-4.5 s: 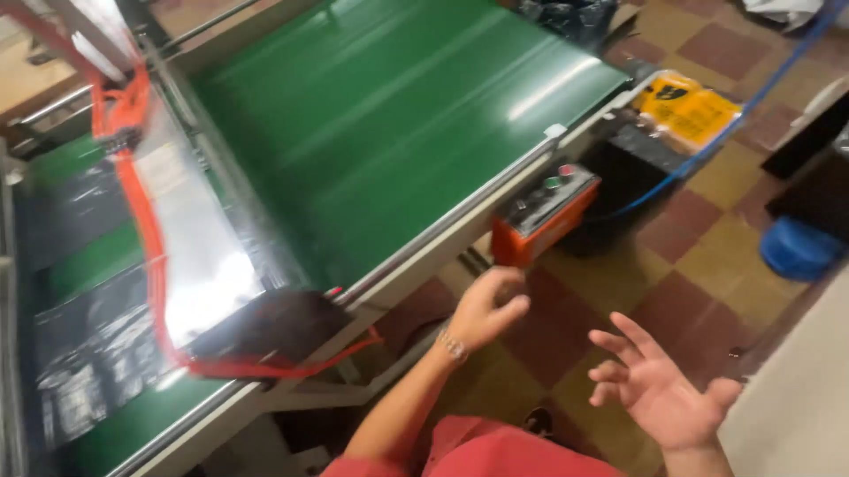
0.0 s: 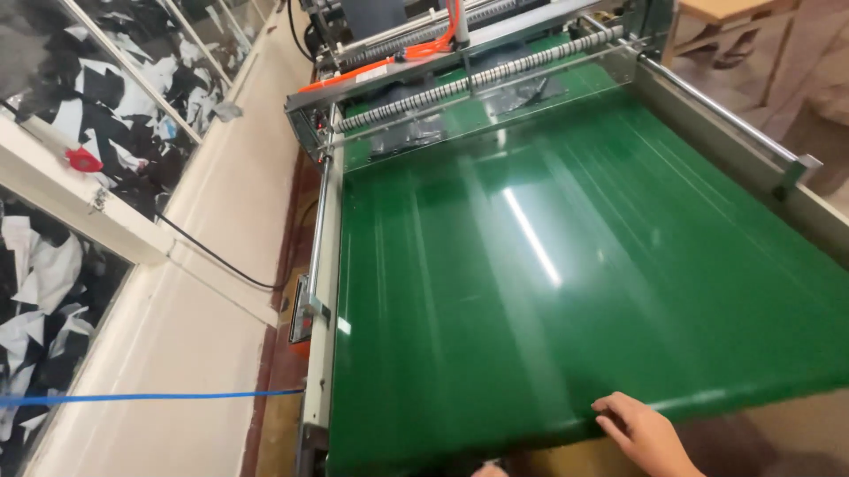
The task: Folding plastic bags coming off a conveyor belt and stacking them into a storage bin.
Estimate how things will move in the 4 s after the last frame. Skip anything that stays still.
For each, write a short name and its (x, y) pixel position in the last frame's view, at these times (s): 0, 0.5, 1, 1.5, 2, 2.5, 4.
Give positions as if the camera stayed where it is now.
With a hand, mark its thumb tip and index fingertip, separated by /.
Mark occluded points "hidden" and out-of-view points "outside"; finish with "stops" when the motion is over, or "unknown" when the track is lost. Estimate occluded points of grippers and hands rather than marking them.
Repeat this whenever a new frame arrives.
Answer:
right hand: (601, 420)/(598, 412) (571, 387)/(570, 383) (562, 385)/(572, 378) (560, 381)/(568, 375) (559, 392)/(562, 377) (560, 392)/(562, 378) (655, 385)/(663, 361)

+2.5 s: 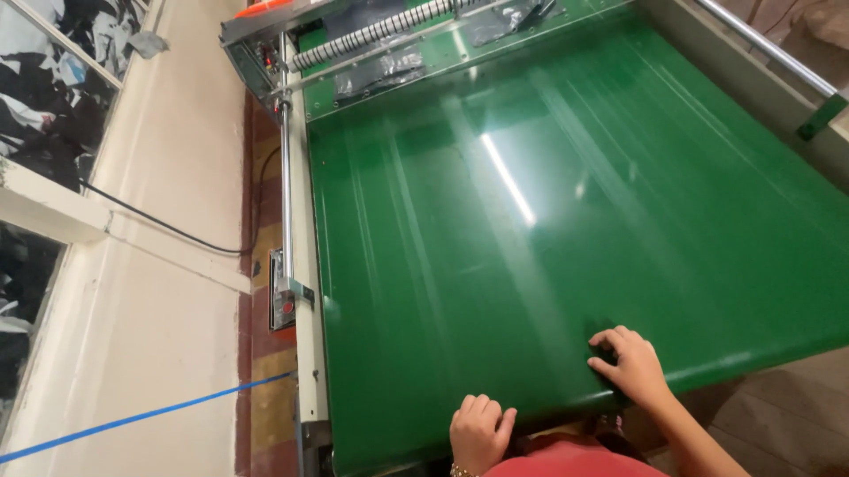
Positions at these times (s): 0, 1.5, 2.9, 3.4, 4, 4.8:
black plastic bag: (511, 16) (511, 16) (703, 238) (699, 237) (704, 219) (631, 190)
left hand: (512, 409)/(494, 423) (586, 399)/(573, 400) (745, 307)/(733, 298) (802, 272)/(818, 272) (710, 285)/(719, 263) (560, 203)/(544, 200)
right hand: (592, 362)/(593, 346) (703, 354)/(709, 327) outside outside (776, 282)/(787, 284) (633, 144)/(624, 124)

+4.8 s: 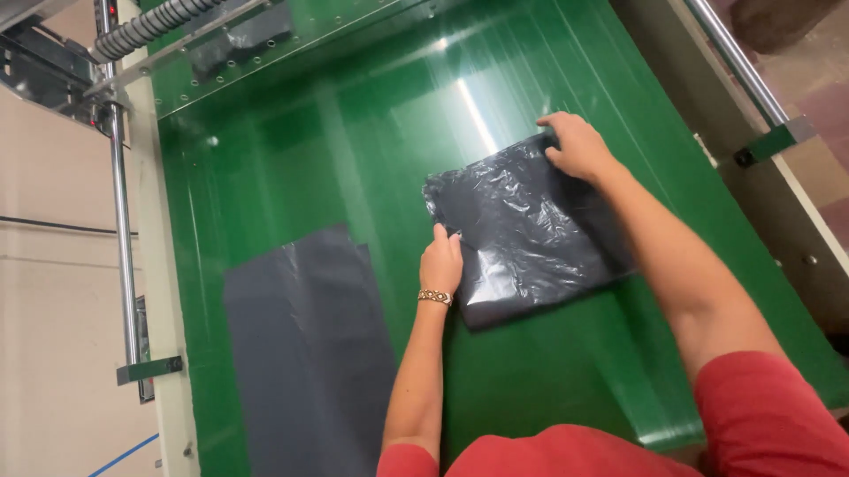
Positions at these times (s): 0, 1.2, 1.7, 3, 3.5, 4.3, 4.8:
black plastic bag: (528, 232) (536, 260) (549, 257) (577, 274) (567, 265) stops
black plastic bag: (312, 355) (312, 355) (312, 355) (312, 355) (312, 355) (312, 355) (330, 376)
left hand: (455, 237)/(441, 226) (478, 294)/(475, 278) (539, 281)/(514, 237) (538, 273)/(521, 258) (358, 449)/(323, 422) (369, 470)/(341, 429) outside
right hand: (548, 150)/(539, 123) (613, 262)/(607, 256) (521, 268)/(530, 218) (607, 297)/(606, 289) outside/(397, 442) outside/(363, 460) outside

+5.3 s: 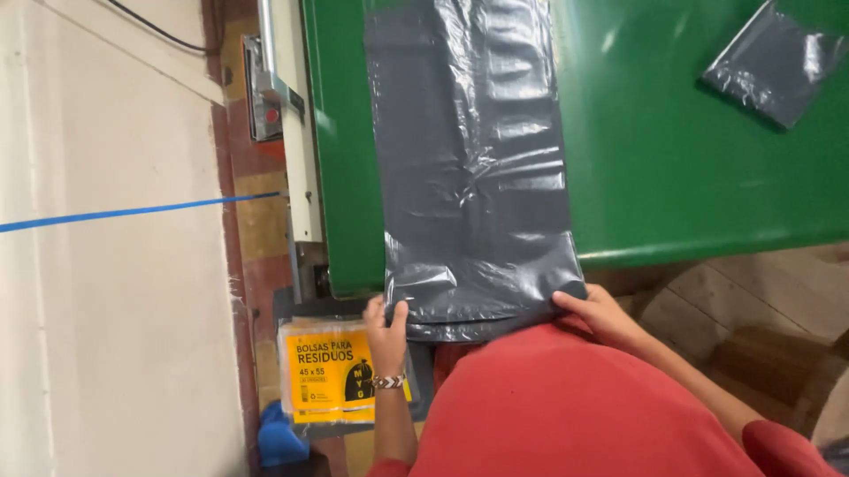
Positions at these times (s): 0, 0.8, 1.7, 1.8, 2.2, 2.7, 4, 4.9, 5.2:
black plastic bag: (773, 66) (773, 66) (773, 66) (773, 66) (773, 66) (773, 66) (773, 66) (765, 91) outside
black plastic bag: (471, 166) (470, 101) (461, 119) (462, 121) (469, 121) (472, 113) (659, 104) (741, 89) (805, 89)
left hand: (405, 307)/(398, 304) (400, 76)/(389, 56) (344, 93)/(376, 98) (367, 106)/(362, 100) (472, 110)/(451, 72) (418, 160)/(405, 166) (651, 80)/(633, 71) (771, 50)/(757, 29) outside
right hand: (544, 297)/(545, 300) (516, 20)/outside (522, 100)/(520, 104) (539, 125)/(523, 107) (448, 124)/(460, 69) (468, 162)/(448, 120) (698, 113)/(748, 79) (792, 78)/outside (848, 98)/outside

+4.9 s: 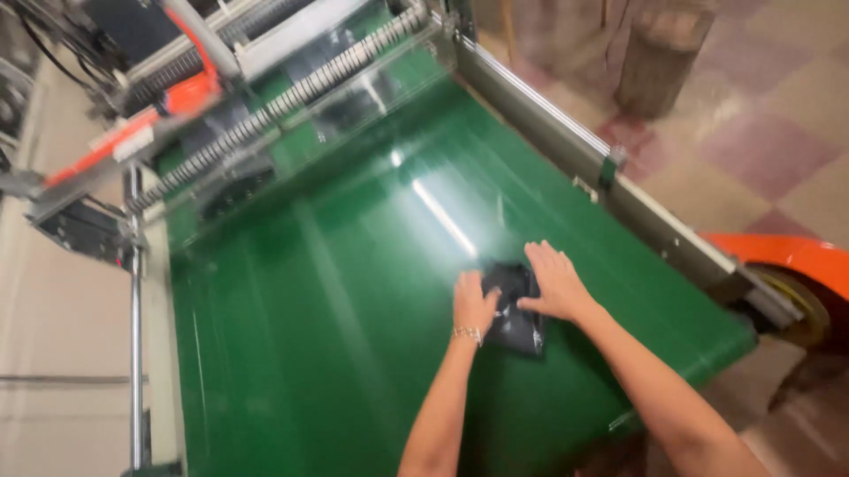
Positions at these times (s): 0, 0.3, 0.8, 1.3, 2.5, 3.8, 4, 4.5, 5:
black plastic bag: (515, 315) (512, 343) outside outside outside hidden hidden hidden hidden
black plastic bag: (512, 307) (506, 341) outside outside outside hidden hidden hidden hidden
black plastic bag: (348, 95) (348, 95) (348, 95) (348, 95) (348, 95) (348, 95) (348, 95) (348, 95) (506, 327)
left hand: (499, 289)/(483, 279) (497, 344)/(487, 335) outside/(499, 442) outside/(503, 467) outside outside outside outside outside/(526, 460)
right hand: (520, 306)/(526, 246) (513, 352)/(499, 304) outside outside outside outside (622, 464)/(629, 421) (578, 374)/(602, 342) (619, 363)/(665, 348)

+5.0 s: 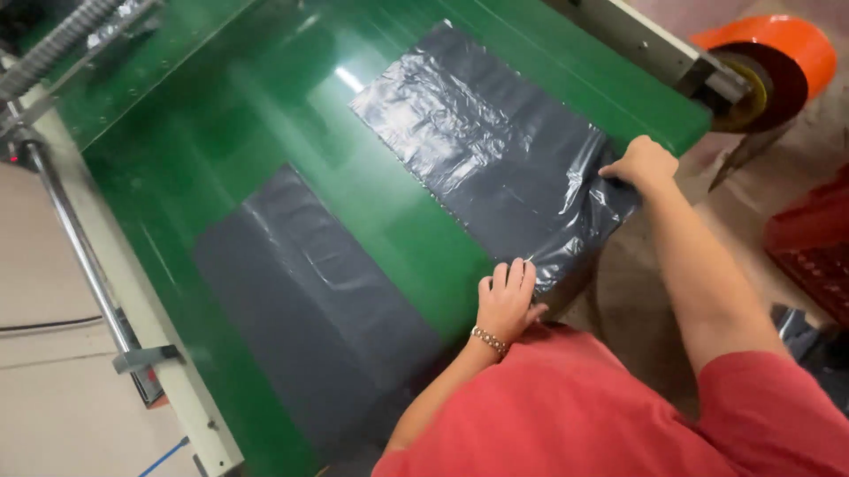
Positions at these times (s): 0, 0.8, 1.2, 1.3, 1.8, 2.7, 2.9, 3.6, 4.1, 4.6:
black plastic bag: (494, 159) (504, 152) (481, 170) (476, 177) (469, 177) (467, 190) (468, 186) (471, 182) (504, 188) (514, 169)
left hand: (542, 310)/(530, 264) (530, 251)/(533, 268) (470, 218)/(455, 232) (419, 180)/(410, 187) (387, 169)/(358, 160) (373, 234)/(388, 227) (402, 236)/(397, 228) (477, 254)/(433, 221) (490, 207)/(491, 209) (477, 178)/(468, 188)
right hand: (600, 175)/(639, 154) (623, 182)/(654, 167) (578, 108)/(566, 121) (524, 61)/(518, 95) (446, 110)/(434, 77) (519, 146)/(514, 141) (535, 159)/(526, 154) (495, 143)/(499, 102) (527, 242)/(502, 237) (534, 180)/(533, 182)

